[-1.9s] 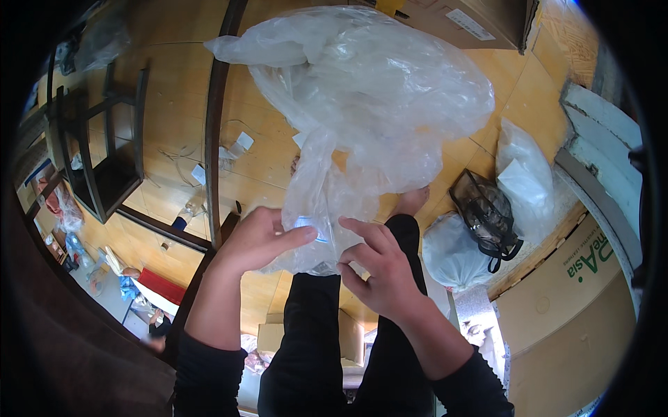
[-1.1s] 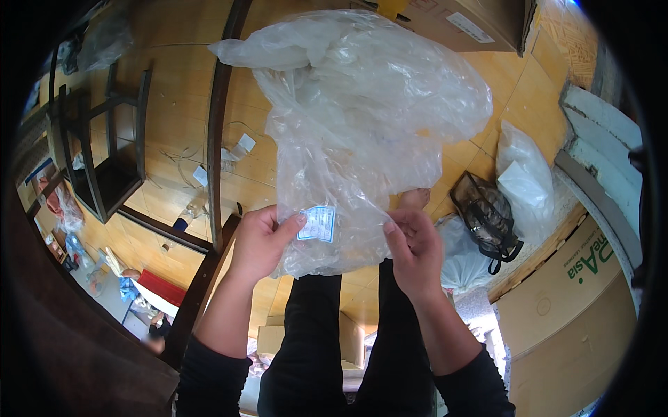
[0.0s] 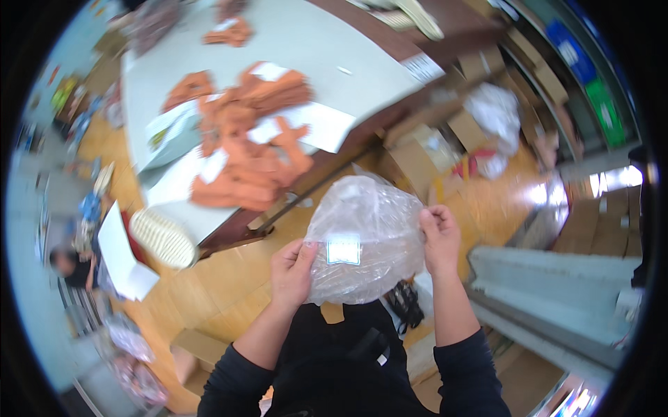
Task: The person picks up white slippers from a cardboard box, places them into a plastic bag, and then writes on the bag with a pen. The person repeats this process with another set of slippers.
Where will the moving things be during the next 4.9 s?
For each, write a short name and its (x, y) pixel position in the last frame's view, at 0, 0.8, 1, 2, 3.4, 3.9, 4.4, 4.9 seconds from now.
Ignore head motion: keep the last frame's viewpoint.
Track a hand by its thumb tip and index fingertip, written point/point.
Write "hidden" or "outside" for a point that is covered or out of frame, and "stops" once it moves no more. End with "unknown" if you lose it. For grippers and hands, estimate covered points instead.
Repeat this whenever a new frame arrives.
clear plastic bag with blue-edged label: (365, 240) (153, 363) (140, 357) (125, 371) (208, 386) (175, 368) (144, 346) (118, 323)
left hand: (312, 243)/(323, 244) (144, 394)/(148, 389) (139, 392)/(143, 386) (124, 372)/(125, 369) (192, 356)/(190, 350) (206, 368)/(208, 365) (202, 384)/(204, 380) (114, 308)/(121, 313)
right hand: (423, 213)/(426, 213) (150, 304)/(151, 299) (125, 297)/(128, 290) (129, 336)/(130, 329) (157, 316)/(160, 309) (171, 314)/(177, 299) (176, 304)/(185, 296) (160, 263)/(168, 261)

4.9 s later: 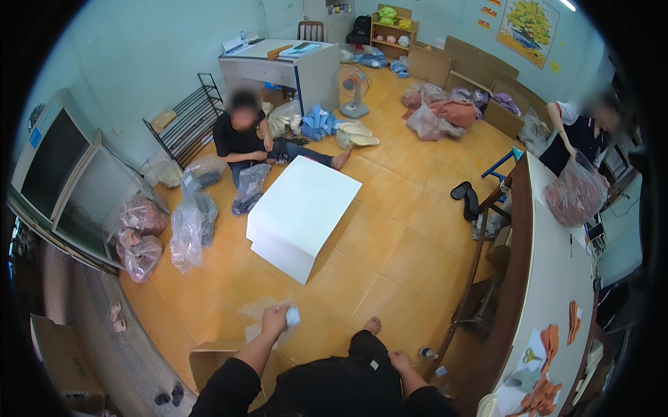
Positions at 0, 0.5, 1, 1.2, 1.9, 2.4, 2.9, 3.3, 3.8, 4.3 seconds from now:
clear plastic bag with blue-edged label: (266, 316) (373, 203) (388, 145) (392, 151) (353, 154) (314, 176) (320, 175) (315, 178) (345, 134) (420, 103)
left hand: (287, 306)/(287, 318) (359, 192)/(363, 190) (372, 132)/(362, 130) (380, 119)/(370, 113) (341, 161)/(341, 169) (313, 158)/(316, 165) (309, 166)/(311, 174) (305, 166)/(309, 174) (339, 126)/(341, 133) (413, 96)/(412, 102)
right hand: (388, 354)/(391, 357) (410, 196)/(408, 201) (398, 138)/(397, 138) (388, 136)/(387, 137) (342, 160)/(342, 159) (317, 160)/(323, 161) (320, 165)/(323, 164) (343, 158)/(345, 159) (418, 166)/(422, 170) (466, 167)/(466, 169)

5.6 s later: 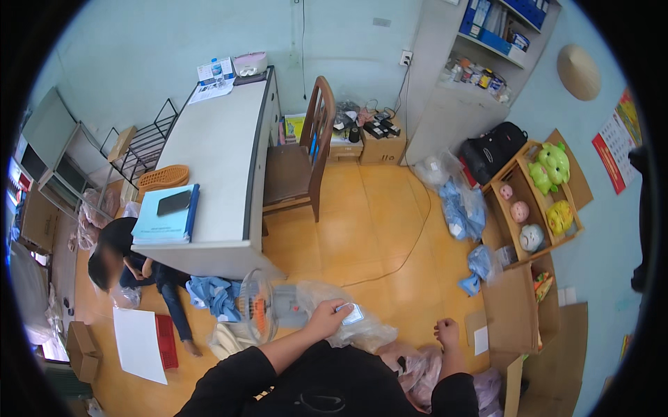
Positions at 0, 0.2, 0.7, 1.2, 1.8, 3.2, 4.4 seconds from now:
clear plastic bag with blue-edged label: (350, 319) (380, 262) (328, 222) (295, 209) (307, 169) (292, 155) (297, 148)
left hand: (349, 312)/(348, 316) (377, 244)/(375, 250) (309, 227)/(302, 233) (301, 193)/(300, 201) (301, 168)/(301, 178) (324, 138)/(328, 148) (317, 132)/(322, 145)
right hand: (435, 331)/(433, 336) (438, 297)/(437, 301) (435, 216)/(435, 219) (398, 145)/(401, 148) (280, 63)/(281, 64) (266, 53)/(267, 55) (274, 75)/(275, 76)

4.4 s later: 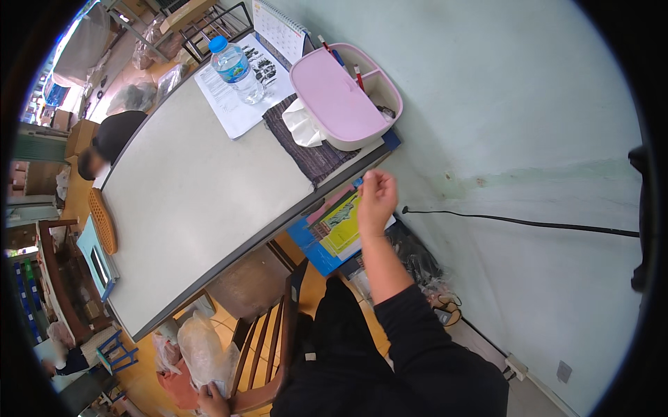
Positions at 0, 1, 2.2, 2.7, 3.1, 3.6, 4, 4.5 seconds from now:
thin pale pink pen: hidden (402, 94) (392, 108) (392, 108) (392, 108) (392, 108) (392, 108) hidden
grey desk drawer: (339, 188) hidden (320, 207) (331, 222) (340, 236) (331, 237) stops
right hand: (369, 172)/(372, 171) (435, 93)/(434, 88) (333, 195)/(321, 199) (341, 231)/(340, 231) (359, 255)/(359, 254) (348, 275)/(351, 278) (303, 284)/(307, 281) (306, 263)/(306, 261)

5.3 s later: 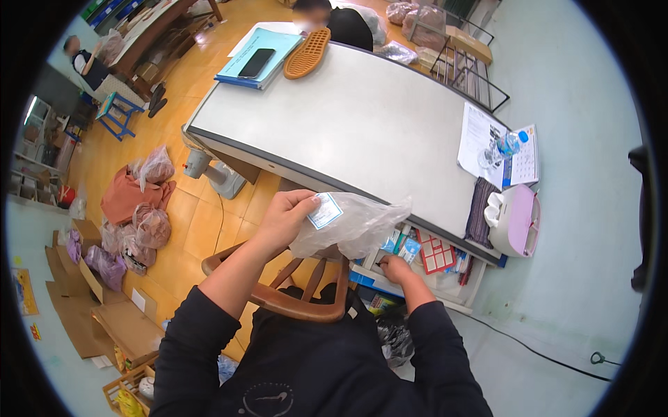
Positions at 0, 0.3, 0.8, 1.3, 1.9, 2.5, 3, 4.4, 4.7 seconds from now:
clear plastic bag with blue-edged label: (350, 224) (353, 219) (379, 208) (378, 209) (376, 208) (375, 209) (375, 210) (374, 210) (383, 207)
blue ballpoint pen: (383, 264) (420, 240) (474, 186) (408, 182) (402, 183) (403, 182) (401, 182) (403, 182) (445, 204)
left hand: (319, 199)/(326, 205) (324, 193)/(330, 198) (375, 170)/(371, 173) (371, 174)/(370, 171) (374, 187)/(375, 176) (374, 185)/(374, 172) (374, 186)/(375, 174) (373, 185)/(374, 172) (371, 184)/(366, 176)
right hand: (382, 266)/(382, 263) (426, 236)/(419, 249) (508, 186)/(472, 176) (391, 173)/(391, 172) (386, 176)/(388, 178) (386, 175)/(388, 177) (385, 176)/(387, 178) (389, 173)/(389, 176) (434, 199)/(427, 197)

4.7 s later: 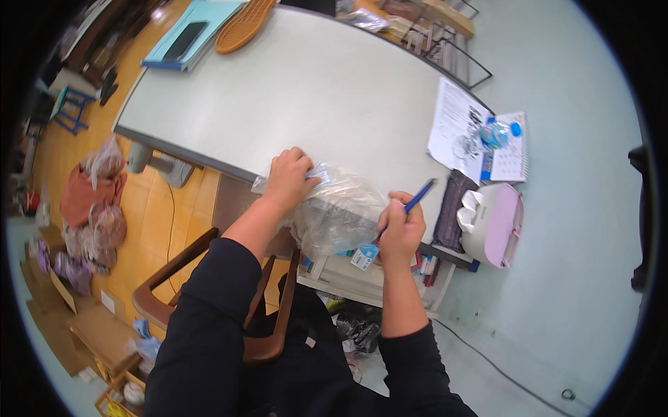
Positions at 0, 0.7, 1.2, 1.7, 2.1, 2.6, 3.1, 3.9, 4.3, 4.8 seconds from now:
clear plastic bag with blue-edged label: (332, 208) (121, 222) (124, 310) (190, 357) (175, 348) (139, 308) (121, 266) (67, 184) (80, 93) (107, 29)
grey desk drawer: (367, 273) (367, 273) (367, 273) (367, 273) (367, 273) (385, 266) (366, 231) hidden hidden hidden
blue ballpoint pen: (410, 205) (357, 275) hidden hidden hidden hidden hidden hidden hidden hidden
left hand: (317, 180)/(310, 171) (81, 252)/(81, 247) (112, 338)/(112, 338) (186, 361)/(184, 360) (171, 354)/(171, 353) (125, 298)/(125, 294) (107, 280)/(105, 281) (68, 170)/(70, 172) (61, 99)/(63, 99) (92, 36)/(100, 33)
right hand: (395, 205)/(386, 201) (346, 277)/(355, 275) (348, 257)/(359, 256) (377, 229)/(391, 222) (337, 297)/(350, 276) (378, 267)/(369, 267) (405, 212)/(401, 227) (106, 127)/(106, 120) (93, 97)/(95, 92) (116, 24)/(118, 27)

